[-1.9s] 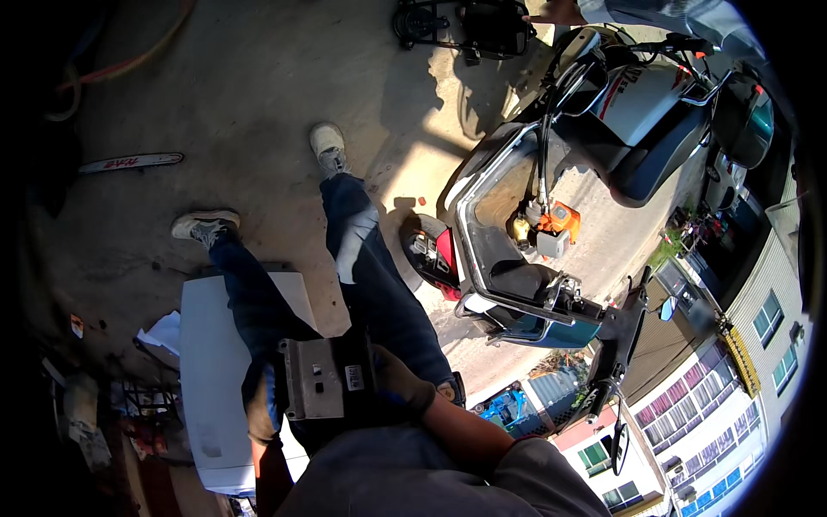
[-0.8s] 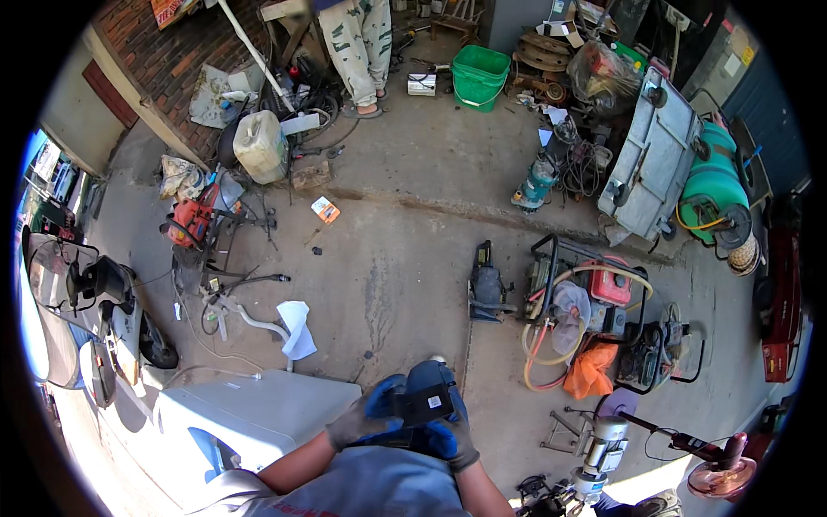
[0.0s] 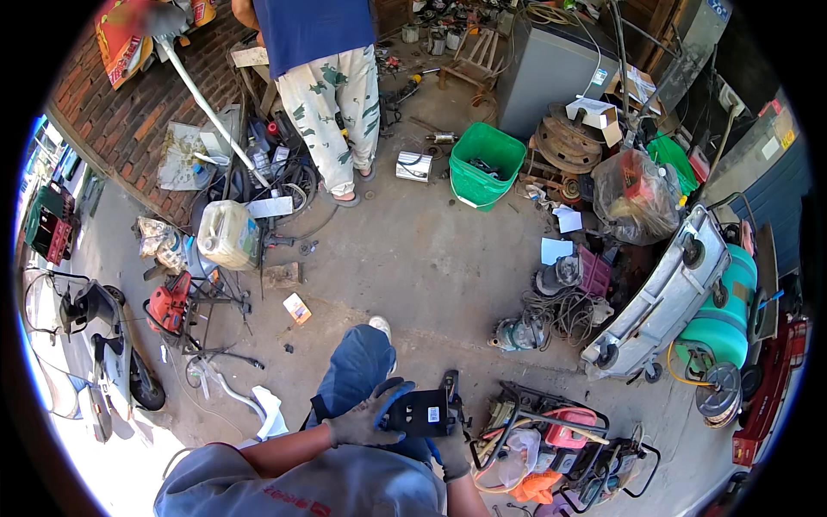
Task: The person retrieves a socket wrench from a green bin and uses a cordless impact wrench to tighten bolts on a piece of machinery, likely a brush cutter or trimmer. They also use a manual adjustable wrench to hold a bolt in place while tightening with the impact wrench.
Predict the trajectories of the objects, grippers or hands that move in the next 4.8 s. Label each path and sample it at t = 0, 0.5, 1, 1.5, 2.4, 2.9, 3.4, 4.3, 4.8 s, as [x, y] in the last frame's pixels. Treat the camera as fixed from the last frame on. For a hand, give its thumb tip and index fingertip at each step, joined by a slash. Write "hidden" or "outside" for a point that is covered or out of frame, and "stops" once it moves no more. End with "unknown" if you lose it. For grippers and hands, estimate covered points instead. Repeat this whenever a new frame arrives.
black metal bracket with white label: [419, 414] [445, 249] [514, 172] [508, 132] [412, 146] [449, 137] [497, 146] [484, 158] [481, 231]
thin metal hex key: hidden hidden hidden hidden hidden hidden hidden [493, 154] [485, 214]
left hand: [403, 438]/[406, 382] [447, 229]/[446, 224] [496, 161]/[502, 175] [485, 122]/[491, 131] [427, 149]/[431, 154] [452, 124]/[451, 127] [493, 128]/[497, 137] [479, 145]/[478, 154] [482, 214]/[474, 222]
right hand: [418, 427]/[426, 404] [465, 252]/[462, 233] [528, 167]/[516, 162] [516, 130]/[506, 126] [449, 191]/[453, 192] [465, 136]/[462, 137] [508, 126]/[502, 123] [513, 128]/[512, 131] [552, 173]/[548, 174]

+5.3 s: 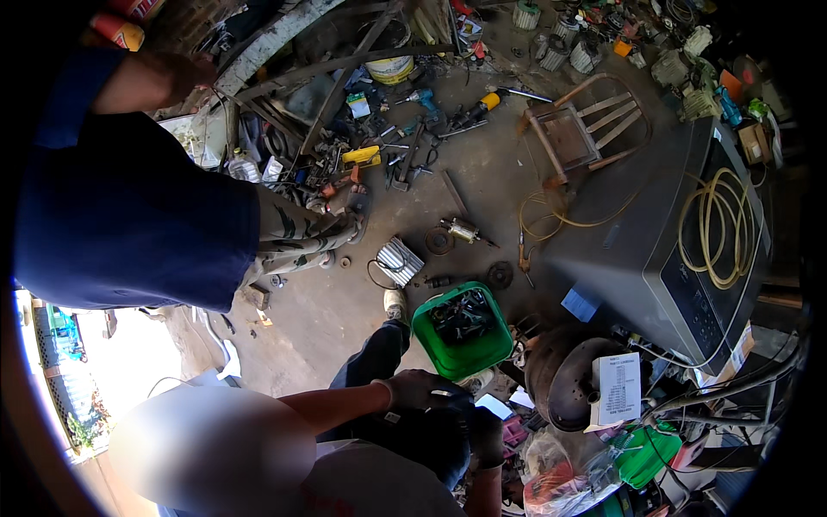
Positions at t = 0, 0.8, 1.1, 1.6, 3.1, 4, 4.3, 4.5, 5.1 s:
black metal bracket with white label: [398, 419] [374, 260] [441, 115] [498, 94] [503, 128] [529, 247] [508, 235] [497, 230] [489, 217]
teal cordless impact wrench: [425, 102] [425, 102] [425, 102] [425, 102] [449, 95] [450, 200] [433, 208] [427, 205] [439, 217]
thin metal hex key: [442, 393] [439, 154] [434, 65] hidden hidden [492, 280] [480, 275] [467, 269] hidden
left hand: [452, 400]/[454, 390] [410, 200]/[417, 205] [436, 72]/[442, 81] [451, 68]/[453, 65] [451, 141]/[453, 144] [505, 291]/[502, 282] [494, 282]/[490, 276] [481, 277]/[478, 269] [478, 236]/[479, 231]
right hand: [465, 417]/[466, 418] [444, 152]/[447, 172] [531, 61]/[532, 72] [481, 28]/[485, 38] [452, 99]/[440, 99] [451, 202]/[440, 207] [440, 204]/[431, 206] [433, 203]/[425, 202] [442, 210]/[437, 208]

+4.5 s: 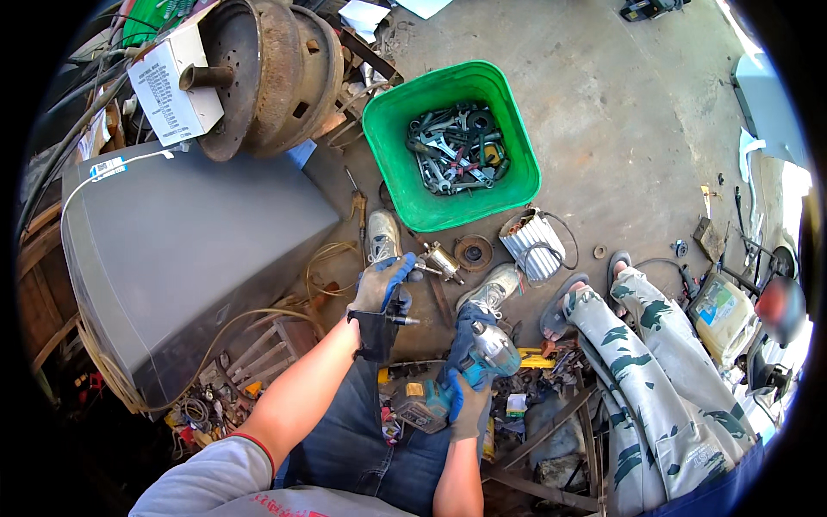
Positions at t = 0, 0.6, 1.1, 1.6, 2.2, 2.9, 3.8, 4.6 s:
black metal bracket with white label: [373, 336] [399, 275] [397, 323] [466, 189] [446, 199] [414, 214] [357, 312] [320, 319]
teal cordless impact wrench: [463, 376] [455, 337] [472, 341] [487, 344] [496, 338] [486, 328] [398, 269] [365, 282]
thin metal hex key: [428, 269] hidden hidden hidden hidden hidden hidden [410, 263]
silver deep socket: hidden hidden hidden hidden hidden [472, 167] [382, 292] [344, 331]
left hand: [406, 256]/[411, 264] [417, 250]/[415, 255] [447, 297]/[448, 292] [495, 166]/[495, 158] [492, 165]/[492, 165] [454, 174]/[448, 165] [386, 267]/[397, 249] [337, 258]/[359, 258]
right hand: [456, 369]/[467, 363] [450, 337]/[457, 337] [465, 336]/[476, 335] [476, 341]/[489, 338] [487, 341]/[495, 336] [477, 331]/[490, 321] [383, 284]/[397, 258] [433, 123]/[444, 123]

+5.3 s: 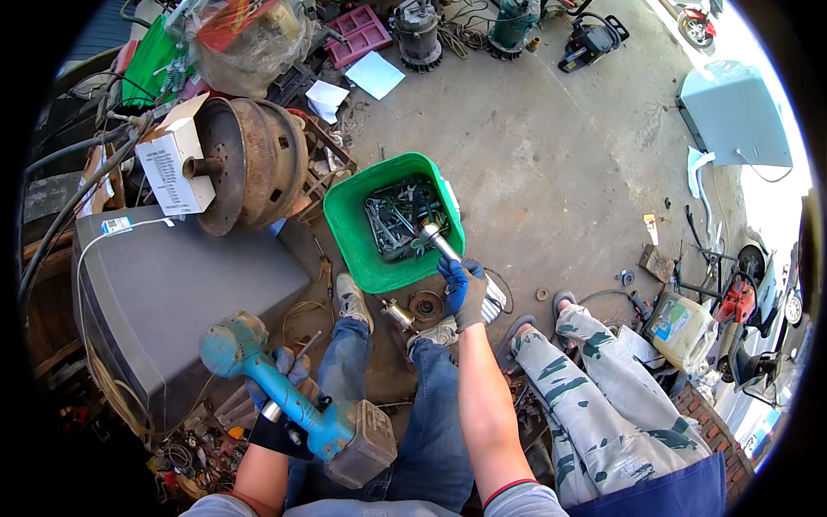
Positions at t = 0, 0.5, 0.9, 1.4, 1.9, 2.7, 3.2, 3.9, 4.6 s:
black metal bracket with white label: [280, 437] [297, 421] [253, 411] hidden hidden hidden [211, 412] [223, 402] [247, 384]
teal cordless impact wrench: [292, 401] [324, 390] [279, 381] [235, 372] [191, 391] [204, 375] [223, 362] [244, 357] [283, 345]
thin metal hex key: [308, 345] [336, 354] [294, 344] [259, 365] [212, 393] [220, 367] [238, 339] [263, 324] hidden
silver deep socket: [273, 411] [303, 403] [259, 393] [234, 408] [224, 409] [207, 410] [215, 384] [228, 369] [259, 350]
silver deep socket: [446, 249] [438, 290] [436, 297] [418, 291] [395, 284] [405, 289] hidden hidden [304, 334]
ratchet wrench with black grip: [424, 238] [430, 272] [424, 282] [373, 271] [369, 266] [409, 272] [396, 281] [349, 242] [322, 220]
left hand: [242, 384]/[280, 370] [295, 389]/[316, 372] [251, 379]/[276, 364] [224, 384]/[246, 375] [175, 387]/[188, 396] [186, 373]/[205, 373] [201, 355]/[227, 355] [207, 322]/[245, 336] [253, 314]/[293, 317]
right hand: [455, 260]/[458, 264] [441, 300]/[447, 288] [419, 309]/[434, 301] [397, 309]/[412, 293] [398, 242]/[400, 245] [394, 243]/[403, 245] [377, 277]/[396, 268] [376, 277]/[385, 275] [348, 336]/[326, 262]

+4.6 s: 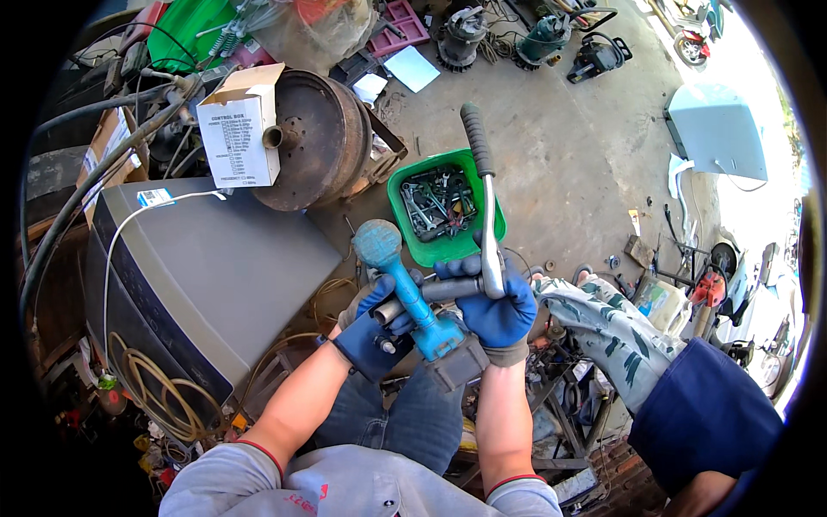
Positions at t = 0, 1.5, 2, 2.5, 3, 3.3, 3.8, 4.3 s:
black metal bracket with white label: [372, 346] [355, 373] [330, 359] [386, 419] [593, 411] [729, 185] [746, 57] [718, 53]
teal cordless impact wrench: [413, 304] [390, 325] [353, 311] [409, 378] [627, 312] [719, 146] [738, 52] [716, 46]
thin metal hex key: hidden hidden hidden hidden hidden [697, 130] [726, 46] hidden
silver deep socket: [386, 311] [361, 323] [334, 300] [432, 398] [764, 392] hidden hidden [743, 44]
silver deep socket: [452, 288] [422, 330] [382, 310] [436, 364] [669, 303] [737, 156] [780, 173] [760, 124]
ratchet wrench with black grip: [487, 200] [487, 267] [554, 263] hidden hidden hidden hidden hidden
left hand: [386, 278]/[417, 279] [365, 314]/[392, 305] [330, 295]/[354, 293] [354, 356]/[394, 342] [618, 255]/[641, 260] [708, 94]/[717, 118] [734, 28]/[736, 39] [712, 32]/[716, 40]
right hand: [517, 280]/[478, 231] [467, 351]/[454, 310] [510, 325]/[504, 301] [479, 283]/[469, 268] [700, 337]/[686, 278] [749, 162]/[727, 145] [782, 176]/[774, 162] [757, 118]/[751, 114]

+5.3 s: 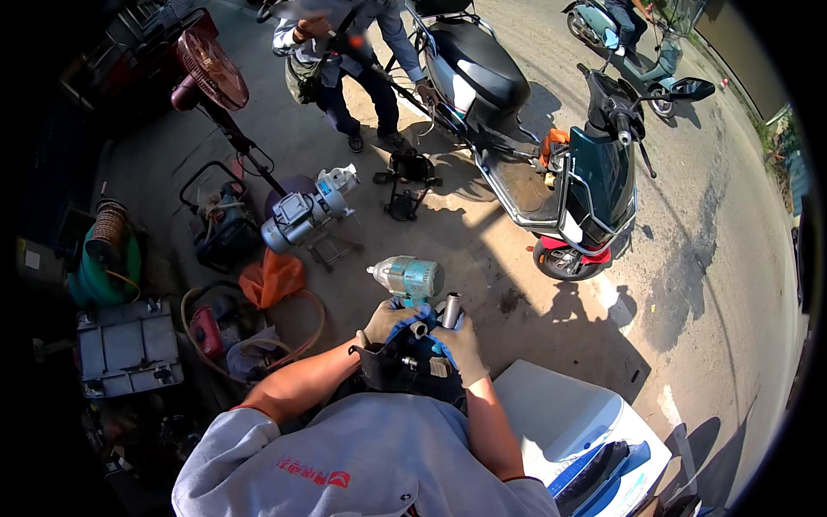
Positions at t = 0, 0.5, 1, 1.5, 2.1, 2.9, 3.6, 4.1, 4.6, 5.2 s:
black metal bracket with white label: [379, 362] [396, 337] [407, 285] [417, 266] [426, 267] [428, 261] stops
teal cordless impact wrench: [413, 304] [457, 273] [480, 259] [458, 254] [453, 247] stops
thin metal hex key: hidden hidden hidden [404, 247] [420, 252] [420, 248] [420, 248] [420, 248] [420, 248] hidden
silver deep socket: [417, 330] [439, 290] [419, 246] [420, 245] [422, 243] [422, 243] [422, 243] [422, 243] [422, 243] hidden
silver deep socket: [450, 311] [478, 286] [494, 271] [468, 259] [454, 260] hidden hidden hidden hidden [412, 241]
black tubular backpack frame: [408, 184] [408, 184] [408, 184] [408, 184] [408, 184] [407, 188] [422, 193] [400, 205] [403, 218] [405, 219]
left hand: [424, 332]/[422, 328] [433, 301]/[434, 294] [408, 253]/[403, 256] [420, 250]/[410, 254] [423, 267]/[419, 256] [410, 224]/[413, 219] [409, 219]/[413, 212] [389, 221]/[387, 217] [394, 250]/[392, 246] [396, 249]/[393, 242]
right hand: [432, 329]/[442, 318] [458, 299]/[468, 282] [483, 277]/[492, 272] [462, 263]/[463, 263] [452, 264]/[459, 260] [447, 266]/[451, 258] [449, 265]/[453, 259] [451, 263]/[454, 258] [427, 254]/[429, 249] [418, 241]/[416, 240]

